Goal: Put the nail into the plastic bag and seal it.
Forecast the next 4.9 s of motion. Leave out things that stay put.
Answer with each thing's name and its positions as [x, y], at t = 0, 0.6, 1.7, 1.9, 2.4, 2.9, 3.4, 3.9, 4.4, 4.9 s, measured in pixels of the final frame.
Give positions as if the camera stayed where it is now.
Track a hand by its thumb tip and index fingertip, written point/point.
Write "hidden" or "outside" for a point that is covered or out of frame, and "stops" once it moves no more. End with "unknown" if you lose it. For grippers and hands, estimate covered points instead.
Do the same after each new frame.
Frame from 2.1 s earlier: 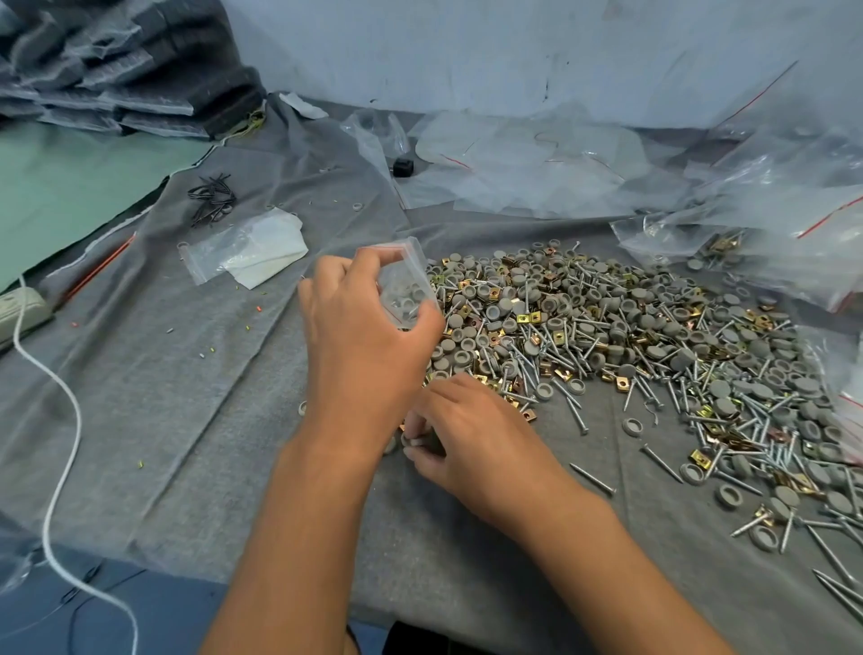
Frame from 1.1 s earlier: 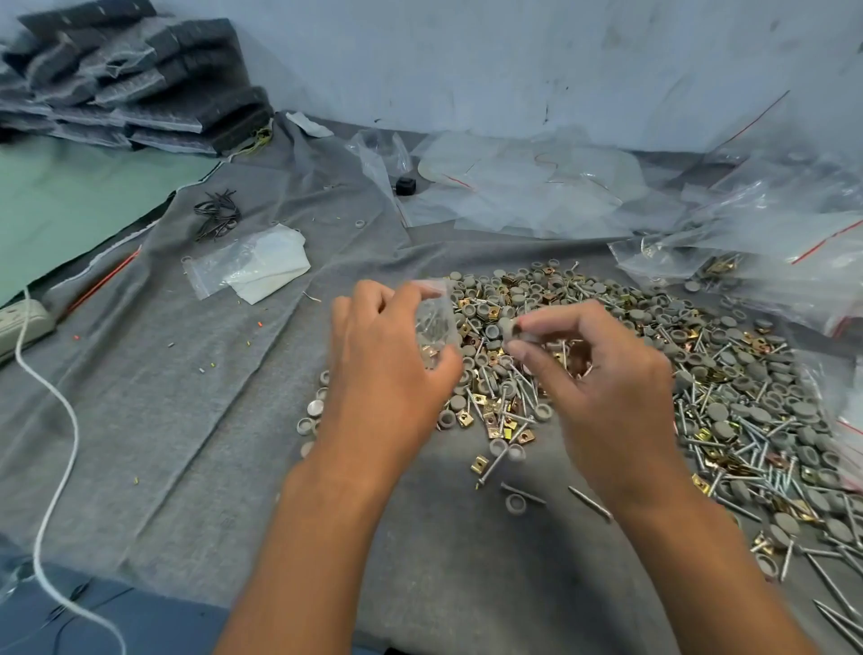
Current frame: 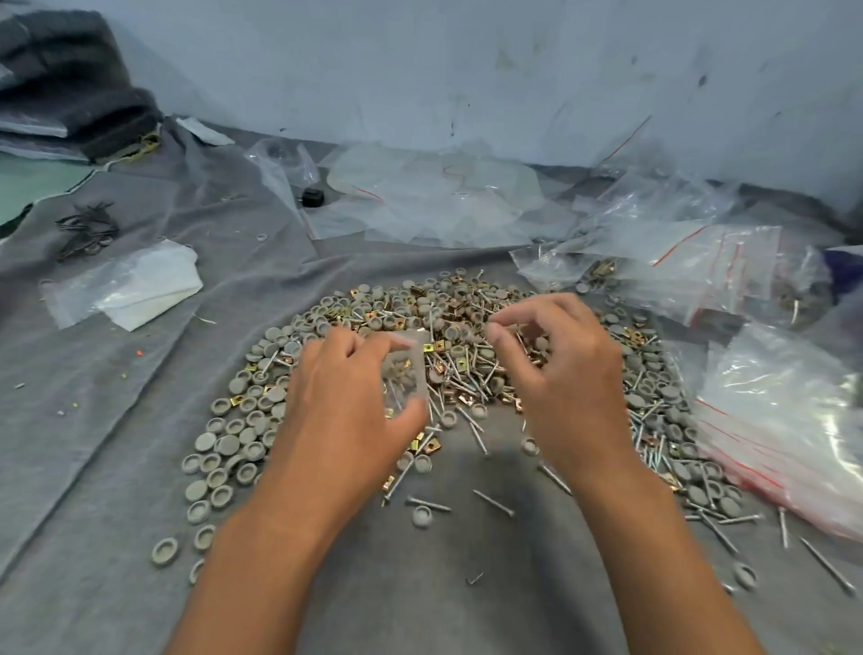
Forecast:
clear zip bag with hardware: [403, 374] [431, 370] [433, 351] [427, 347] [423, 350] [422, 353] [419, 354] [415, 348] [418, 351] [426, 355]
small bunch of steel nails: hidden hidden hidden hidden hidden hidden hidden [469, 386] [484, 351] [436, 363]
left hand: [425, 389]/[411, 335] [438, 377]/[444, 343] [449, 376]/[437, 310] [444, 370]/[430, 306] [440, 372]/[427, 306] [441, 374]/[428, 308] [444, 372]/[430, 309] [434, 371]/[411, 303] [437, 373]/[418, 304] [443, 376]/[431, 309]
right hand: [489, 324]/[492, 319] [545, 410]/[550, 397] [484, 370]/[483, 356] [458, 430]/[474, 411] [476, 426]/[495, 442] [480, 415]/[490, 431] [441, 342]/[441, 342] [458, 388]/[467, 374] [493, 354]/[492, 360] [455, 348]/[457, 337]

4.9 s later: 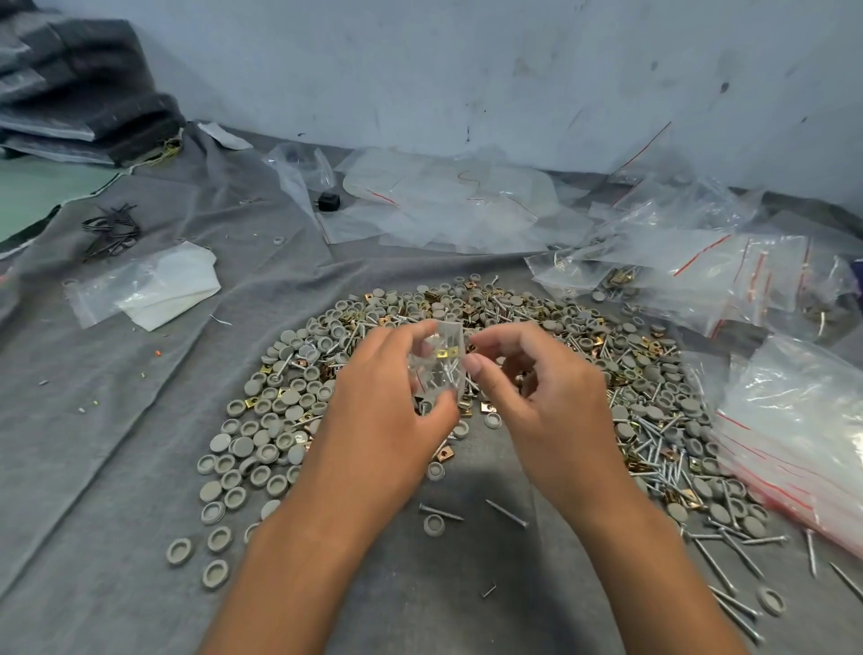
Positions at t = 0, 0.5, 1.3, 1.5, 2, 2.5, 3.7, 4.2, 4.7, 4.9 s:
clear zip bag with hardware: [440, 362] [409, 333] [427, 358] [417, 351] [390, 332] [397, 334] [397, 337] [398, 337] [423, 358] [416, 359]
left hand: [456, 384]/[445, 316] [414, 352]/[405, 300] [435, 384]/[430, 320] [425, 376]/[418, 311] [400, 360]/[386, 297] [404, 360]/[390, 299] [405, 363]/[395, 302] [406, 363]/[394, 298] [430, 381]/[426, 317] [429, 378]/[424, 315]
right hand: [470, 355]/[471, 345] [439, 455]/[437, 434] [464, 333]/[457, 319] [457, 342]/[455, 336] [441, 447]/[443, 445] [417, 457]/[426, 447] [418, 451]/[428, 416] [437, 435]/[437, 423] [445, 336]/[446, 321] [437, 335]/[434, 321]

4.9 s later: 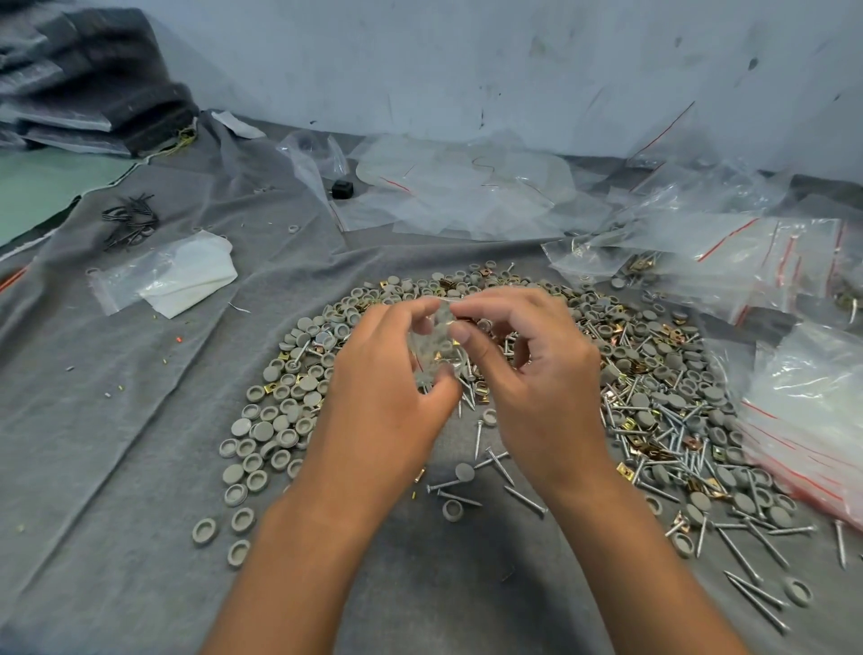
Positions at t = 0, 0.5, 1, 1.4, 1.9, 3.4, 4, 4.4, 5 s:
clear zip bag with hardware: [434, 344] [416, 321] [416, 322] [424, 330] [458, 342] [602, 370] [604, 377] [600, 378] [596, 385]
small bunch of steel nails: hidden hidden hidden hidden hidden [584, 415] [595, 425] [586, 428] [580, 432]
left hand: [448, 364]/[443, 299] [421, 348]/[409, 286] [421, 348]/[412, 285] [433, 356]/[421, 291] [487, 375]/[470, 304] [587, 357]/[548, 298] [581, 342]/[543, 283] [584, 329]/[535, 307] [582, 341]/[537, 281]
right hand: [457, 319]/[453, 305] [428, 434]/[413, 417] [424, 433]/[422, 420] [487, 334]/[477, 333] [495, 321]/[480, 278] [612, 330]/[640, 288] [617, 331]/[660, 282] [615, 333]/[648, 298] [596, 346]/[631, 289]

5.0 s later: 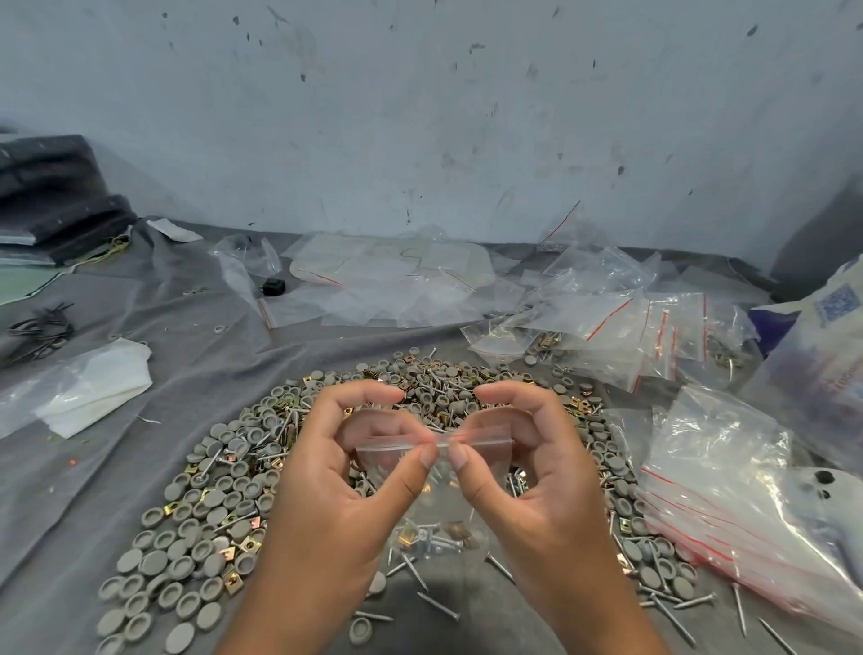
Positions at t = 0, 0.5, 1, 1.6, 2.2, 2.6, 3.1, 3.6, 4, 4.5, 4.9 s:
clear zip bag with hardware: [437, 497] [435, 495] [435, 501] [436, 506] [430, 503] [416, 526] [517, 299] [516, 335] stops
clear zip bag with red stripe: hidden hidden hidden hidden hidden hidden hidden hidden [727, 449] [597, 386] [483, 433]
small bunch of steel nails: [438, 542] [437, 542] [431, 543] [429, 545] [424, 543] [407, 557] hidden hidden hidden hidden hidden
left hand: [436, 449]/[398, 394] [437, 455]/[395, 395] [441, 457]/[394, 409] [429, 470]/[378, 410] [424, 457]/[380, 404] [435, 480]/[387, 453] [424, 414]/[373, 375] [395, 418]/[363, 375] [423, 430]/[398, 387] [491, 425]/[480, 413] [423, 423]/[416, 398]
right hand: [454, 451]/[477, 396] [453, 449]/[479, 388] [437, 451]/[469, 386] [442, 452]/[476, 389] [443, 450]/[481, 416] [435, 474]/[431, 450] [537, 235]/[551, 222] [658, 442]/[668, 423] [694, 489]/[698, 461] [579, 412]/[580, 381] [541, 420]/[520, 384]

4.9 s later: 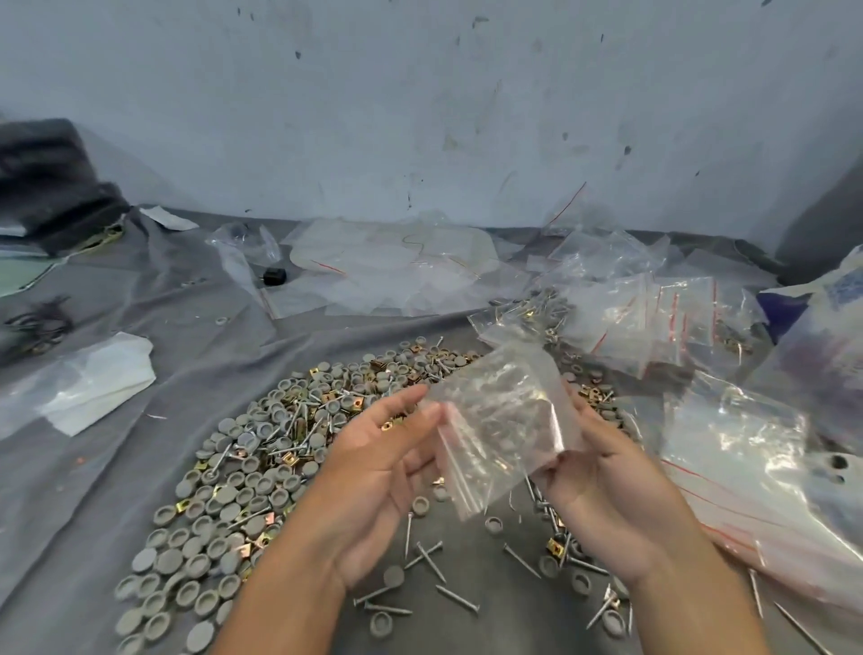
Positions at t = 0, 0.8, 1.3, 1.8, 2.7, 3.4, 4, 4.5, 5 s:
clear zip bag with red stripe: [502, 425] [453, 455] [453, 508] [437, 497] [479, 588] [496, 579] [465, 522] [455, 502] [418, 461]
left hand: [442, 418]/[431, 390] [438, 433]/[431, 429] [453, 460]/[441, 452] [428, 447]/[419, 428] [453, 492]/[447, 477] [446, 487]/[441, 443] [414, 482]/[414, 438] [433, 491]/[433, 459] [398, 443]/[407, 438]
right hand: [560, 411]/[536, 375] [451, 446]/[451, 451] [465, 439]/[450, 439] [446, 430]/[442, 445] [464, 480]/[466, 499] [464, 474]/[472, 495] [457, 441]/[451, 460] [463, 431]/[451, 439] [431, 442]/[445, 435]

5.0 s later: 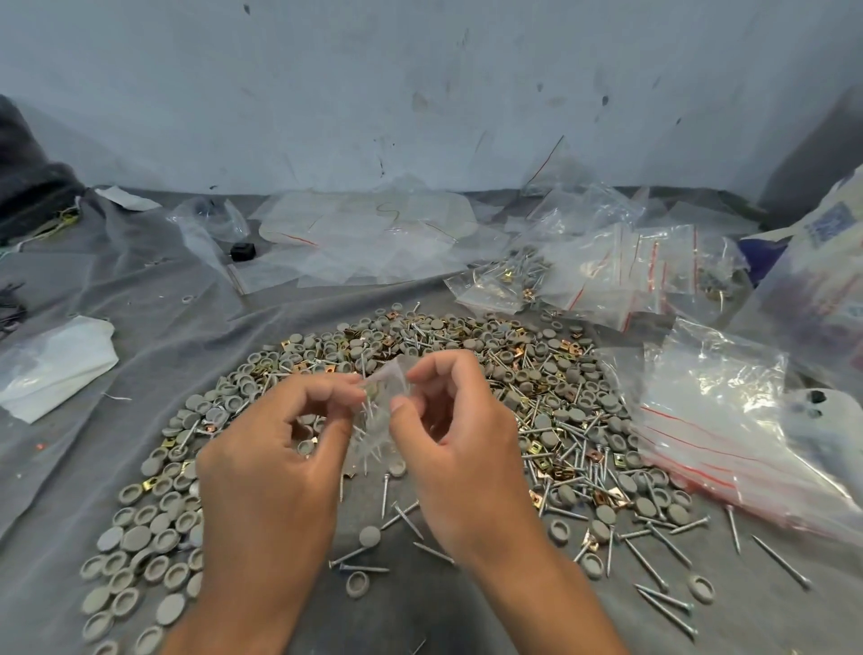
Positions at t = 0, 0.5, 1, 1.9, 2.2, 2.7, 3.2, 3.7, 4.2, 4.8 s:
clear zip bag with red stripe: [378, 416] [404, 402] [426, 410] [425, 409] [431, 407] [419, 398] [401, 391] [408, 396] stops
grey plastic caps: hidden hidden hidden [534, 434] [473, 370] hidden hidden hidden hidden hidden
left hand: [357, 399]/[363, 392] [347, 424]/[386, 387] [406, 411]/[430, 379] [416, 413]/[438, 364] [428, 427]/[444, 367] [424, 423]/[434, 358] [401, 413]/[412, 352] [413, 419]/[421, 351] [429, 418]/[428, 353] [424, 420]/[427, 347]
right hand: [391, 396]/[404, 386] [499, 413]/[491, 385] [553, 429]/[544, 425] [523, 429]/[526, 418] [473, 383]/[462, 365] [474, 376]/[469, 371] [485, 428]/[480, 413] [487, 389]/[476, 392] [433, 395]/[433, 374] [500, 449]/[505, 432]

